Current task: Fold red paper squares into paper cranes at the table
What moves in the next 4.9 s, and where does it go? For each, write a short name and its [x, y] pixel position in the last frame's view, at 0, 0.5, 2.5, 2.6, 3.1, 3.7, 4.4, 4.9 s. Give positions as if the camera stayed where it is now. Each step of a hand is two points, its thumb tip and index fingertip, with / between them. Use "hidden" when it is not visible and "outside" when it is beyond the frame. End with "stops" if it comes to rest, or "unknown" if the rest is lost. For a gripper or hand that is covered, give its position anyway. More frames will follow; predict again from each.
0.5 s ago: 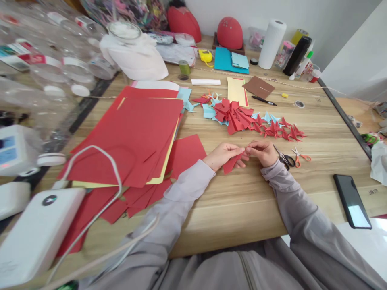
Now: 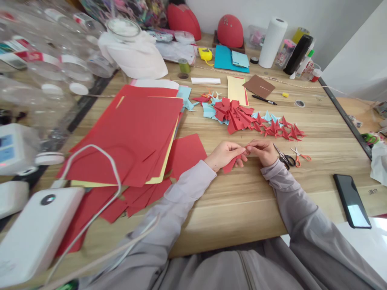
folded red paper: [234, 160] [235, 159] [239, 150] [239, 150] [239, 151] stops
left hand: [247, 150]/[247, 155] [246, 149]/[245, 157] [235, 150]/[236, 153] [235, 150]/[235, 153] [236, 151]/[234, 153] [234, 153]/[234, 155] [236, 150]/[236, 153] [235, 152]/[235, 156]
right hand: [248, 148]/[246, 149] [250, 145]/[246, 148] [238, 153]/[237, 150] [238, 152]/[237, 150] [240, 152]/[239, 152] [241, 152]/[239, 155] [240, 152]/[240, 151] [240, 154]/[239, 155]

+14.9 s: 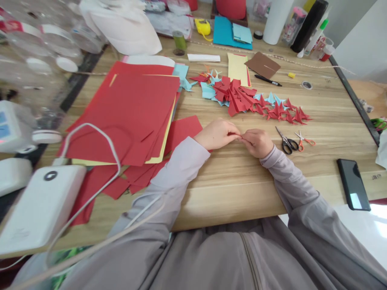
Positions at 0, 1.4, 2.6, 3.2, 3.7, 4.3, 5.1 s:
folded red paper: [237, 135] [233, 130] [236, 124] [236, 129] [237, 131] [236, 127] [240, 124]
left hand: [240, 137]/[242, 140] [244, 135]/[242, 133] [236, 123]/[237, 113] [246, 135]/[241, 125] [244, 131]/[239, 126] [239, 129]/[235, 123] [236, 122]/[236, 117]
right hand: [239, 139]/[241, 144] [240, 138]/[243, 144] [245, 129]/[244, 136] [242, 136]/[244, 142] [244, 127]/[244, 137] [252, 118]/[250, 130] [261, 114]/[258, 117]

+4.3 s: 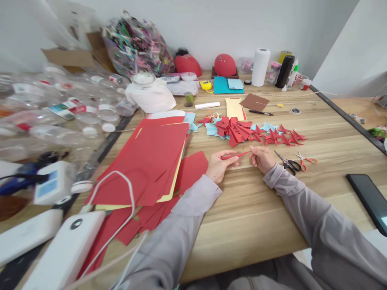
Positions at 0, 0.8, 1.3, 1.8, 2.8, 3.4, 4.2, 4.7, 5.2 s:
left hand: [240, 157]/[236, 152] [236, 152]/[236, 147] [244, 161]/[243, 149] [244, 159]/[243, 157] [244, 158]/[242, 158] [243, 157]/[241, 158] [243, 157]/[241, 158] [242, 157]/[239, 156] [239, 154]/[238, 154]
right hand: [250, 146]/[251, 157] [257, 142]/[255, 143] [245, 151]/[243, 149] [245, 156]/[242, 150] [242, 158]/[241, 153] stops

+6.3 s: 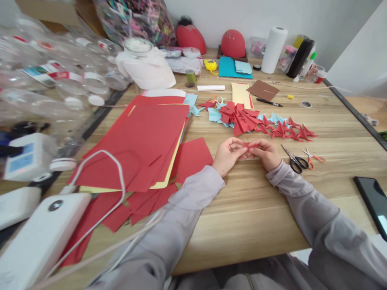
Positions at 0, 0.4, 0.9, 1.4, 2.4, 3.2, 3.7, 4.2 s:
folded red paper: [247, 147] [247, 147] [248, 147] [247, 147] [250, 147] [249, 144] [239, 138] [241, 138]
left hand: [250, 149]/[243, 144] [249, 149]/[242, 144] [247, 146]/[242, 144] [250, 150]/[243, 143] [246, 148]/[243, 140] [243, 151]/[247, 150] [243, 143]/[238, 141] [248, 145]/[238, 146]
right hand: [249, 150]/[249, 146] [248, 151]/[248, 146] [249, 150]/[248, 145] [249, 149]/[247, 146] [250, 150]/[247, 140] [247, 148]/[243, 138] [249, 146]/[250, 142] [247, 145]/[249, 153]

